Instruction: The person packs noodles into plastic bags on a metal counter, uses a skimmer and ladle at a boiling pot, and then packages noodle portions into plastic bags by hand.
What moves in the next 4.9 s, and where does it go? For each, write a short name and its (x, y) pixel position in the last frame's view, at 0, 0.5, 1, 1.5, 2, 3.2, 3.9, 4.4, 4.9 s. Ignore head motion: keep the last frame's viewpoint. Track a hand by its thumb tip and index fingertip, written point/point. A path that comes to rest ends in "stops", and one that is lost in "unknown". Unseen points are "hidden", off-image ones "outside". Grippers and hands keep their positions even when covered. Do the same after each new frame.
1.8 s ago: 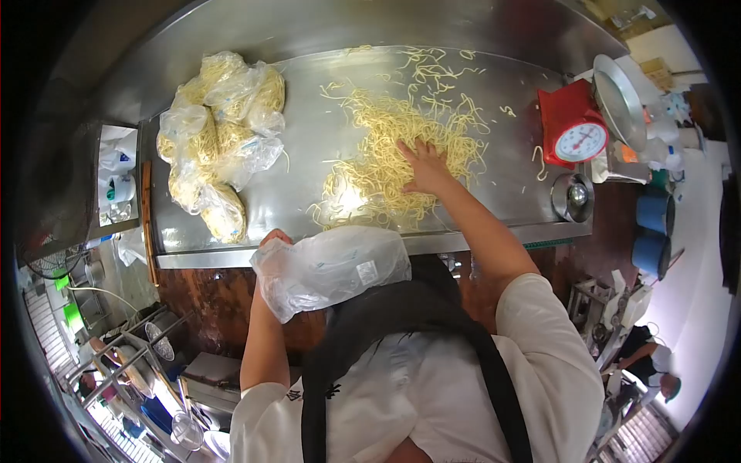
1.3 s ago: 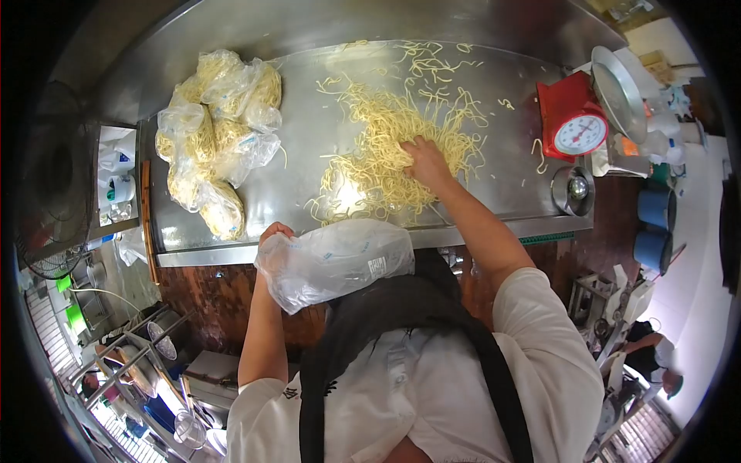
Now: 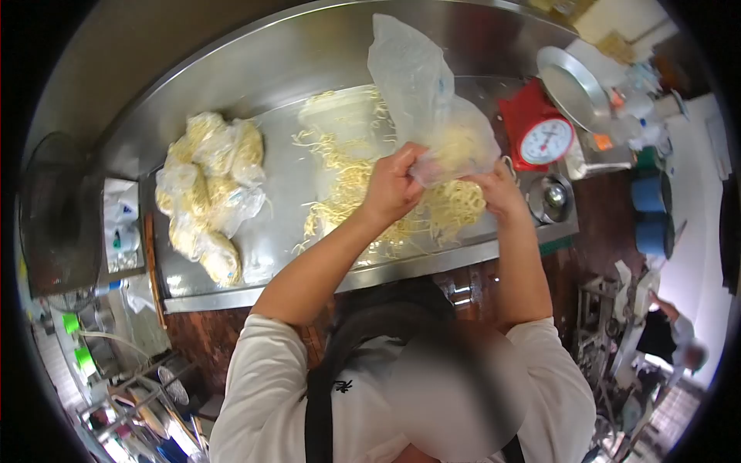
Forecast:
clear plastic bag: (426, 104) (318, 113) (421, 329) (387, 262) (454, 356) (562, 97) (440, 138) (396, 157) (402, 162)
large handful of yellow noodles: (456, 179) (418, 191) (431, 168) (390, 156) (383, 144) (423, 204) (427, 182) (396, 161) (403, 170)
left hand: (438, 167)/(434, 158) (264, 136)/(257, 111) (446, 329)/(457, 323) (423, 296)/(422, 283) (459, 336)/(460, 339) outside (424, 214)/(430, 189) (369, 176)/(370, 168) (387, 159)/(391, 161)
right hand: (456, 179)/(459, 153) (436, 204)/(419, 152) (419, 160)/(414, 137) (380, 149)/(382, 127) (376, 139)/(370, 111) (429, 230)/(423, 175) (440, 153)/(426, 149) (403, 210)/(405, 187) (412, 190)/(426, 168)

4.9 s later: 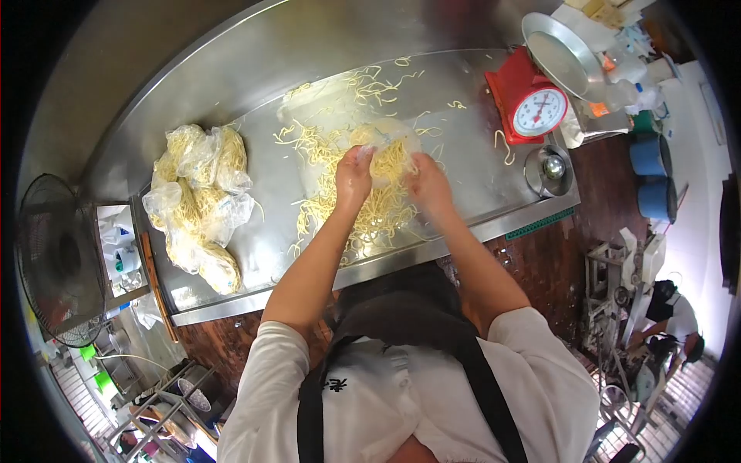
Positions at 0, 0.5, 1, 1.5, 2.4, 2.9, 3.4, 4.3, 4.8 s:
clear plastic bag: (387, 150) (379, 154) (372, 165) (385, 169) (619, 57) (559, 45) (551, 38) (351, 148) (174, 167)
large handful of yellow noodles: (389, 159) (387, 163) (365, 183) (342, 206) (658, 101) (635, 107) (631, 106) (420, 219) (158, 192)
left hand: (370, 149)/(375, 151) (365, 139)/(373, 135) (352, 145)/(363, 140) (334, 88)/(345, 87) (632, 4)/(622, 10) (625, 35)/(596, 16) (613, 29)/(593, 15) (317, 127)/(327, 135) (140, 128)/(143, 135)
right hand: (401, 178)/(413, 154) (386, 163)/(392, 149) (371, 170)/(363, 163) (420, 124)/(420, 99) (633, 97)/(627, 87) (395, 186)/(384, 183) (497, 220)/(475, 206) (384, 182)/(379, 150) (328, 246)/(319, 234)

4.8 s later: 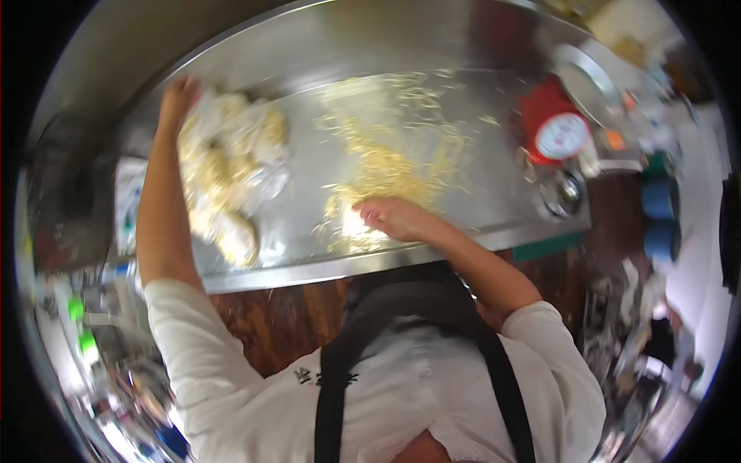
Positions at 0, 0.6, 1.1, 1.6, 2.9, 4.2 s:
clear plastic bag: (208, 133) (233, 127) (222, 130) stops
clear plastic bag: hidden hidden hidden hidden (562, 279) (420, 96)
large handful of yellow noodles: (199, 145) (204, 130) hidden hidden (198, 134) (198, 134)
left hand: (193, 80)/(194, 89) (307, 131)/(301, 118) (502, 204)/(495, 199) (593, 191)/(586, 189) (549, 269)/(539, 247) (357, 232)/(345, 222)
right hand: (366, 222)/(357, 211) (610, 169)/(609, 164) (646, 159)/(644, 156) (675, 149)/(676, 152) (567, 254)/(561, 255) (401, 77)/(389, 79)

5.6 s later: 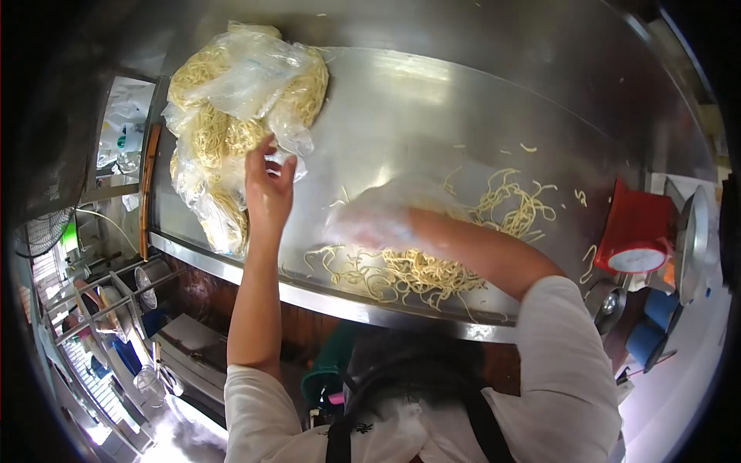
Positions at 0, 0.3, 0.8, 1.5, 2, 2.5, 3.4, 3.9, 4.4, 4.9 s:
clear plastic bag: (388, 214) (348, 57) (411, 132) (459, 208) (479, 262) (492, 286) (411, 323) (431, 190) (327, 252) (441, 248)
small pile of yellow noodles: (423, 260) (414, 240) (414, 240) (422, 251) (437, 264) (433, 254) (397, 240) (384, 254) (394, 248) (380, 265)
left hand: (293, 159)/(273, 138) (311, 210)/(292, 190) (292, 247)/(279, 228) (375, 242)/(365, 219) (437, 257)/(425, 232) (442, 272)/(436, 243) (276, 253)/(279, 237) (281, 274)/(277, 261) (274, 298)/(268, 287) (332, 283)/(329, 264)
right hand: (353, 208)/(333, 213) (307, 47)/(304, 41) (376, 118)/(368, 106) (497, 172)/(489, 155) (489, 230)/(486, 212) (502, 263)/(497, 248) (433, 284)/(425, 272) (394, 165)/(394, 146) (301, 292)/(307, 287) (382, 245)/(383, 210)

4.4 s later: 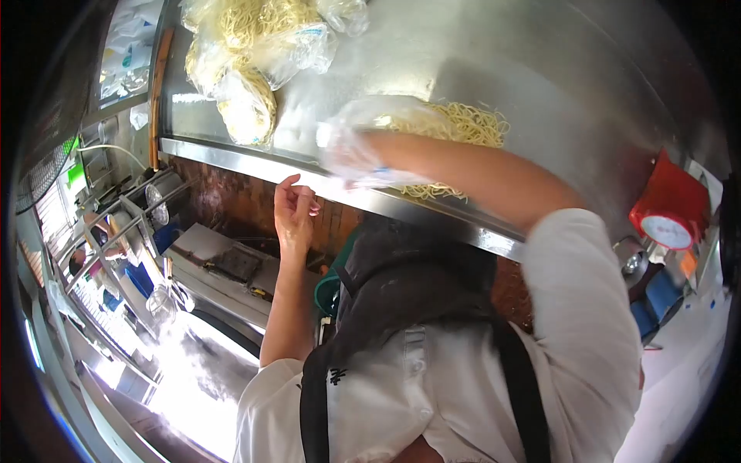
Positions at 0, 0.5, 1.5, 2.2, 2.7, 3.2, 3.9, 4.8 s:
clear plastic bag: (373, 139) (517, 156) (446, 146) (547, 155) (574, 163) (543, 163) (439, 158) (426, 134)
small pile of yellow noodles: (446, 145) (440, 160) (449, 157) (503, 142) (508, 144) (496, 141) (442, 137) (431, 125)
left hand: (307, 189)/(300, 177) (389, 168)/(384, 146) (428, 145)/(430, 130) (508, 78)/(500, 63) (600, 52)/(587, 65) outside/(514, 8) (407, 87)/(422, 92) (416, 22)/(435, 35)
right hand: (340, 182)/(345, 177) (449, 132)/(450, 96) (498, 149)/(491, 108) (621, 133)/(635, 112) (443, 126)/(463, 103) (466, 200)/(468, 175) (422, 176)/(429, 175) (541, 142)/(554, 126)

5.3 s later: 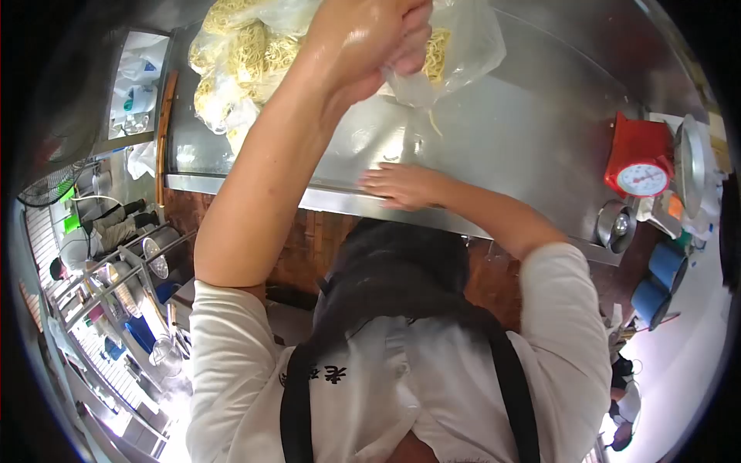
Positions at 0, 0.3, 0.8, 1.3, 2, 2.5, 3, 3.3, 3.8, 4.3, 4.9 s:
clear plastic bag: (446, 52) (457, 107) (481, 123) (435, 123) (382, 150) (478, 153) (497, 254) hidden hidden hidden hidden
small pile of yellow noodles: (431, 56) (453, 112) (475, 126) (436, 129) (363, 173) (450, 165) (499, 256) hidden hidden hidden hidden
steel ladle: (290, 394) (290, 394) (290, 394) (290, 394) (290, 394) (290, 394) (290, 394) (290, 394) (290, 398) (265, 399) (201, 353)
wire skimmer with wooden handle: (166, 358) (166, 358) (166, 358) (166, 358) (166, 358) (166, 358) (166, 358) (166, 358) (166, 365) (168, 354) (162, 376)
left hand: outside (421, 55)/(439, 62) (433, 68)/(444, 76) (382, 72)/(395, 78) (359, 60)/(372, 67) (556, 196)/(566, 164) (249, 301)/(238, 289) (251, 363)/(257, 362) (278, 382)/(281, 383) (248, 378)/(250, 380) (195, 344)/(200, 344)
right hand: (384, 206)/(365, 188) (494, 215)/(498, 213) (531, 147)/(524, 131) (408, 199)/(413, 202) (485, 113)/(502, 79) (536, 102)/(515, 86) (291, 137)/(283, 115) (163, 288)/(159, 285) (169, 320)/(167, 322) (179, 318)/(172, 318) (154, 343)/(154, 340)

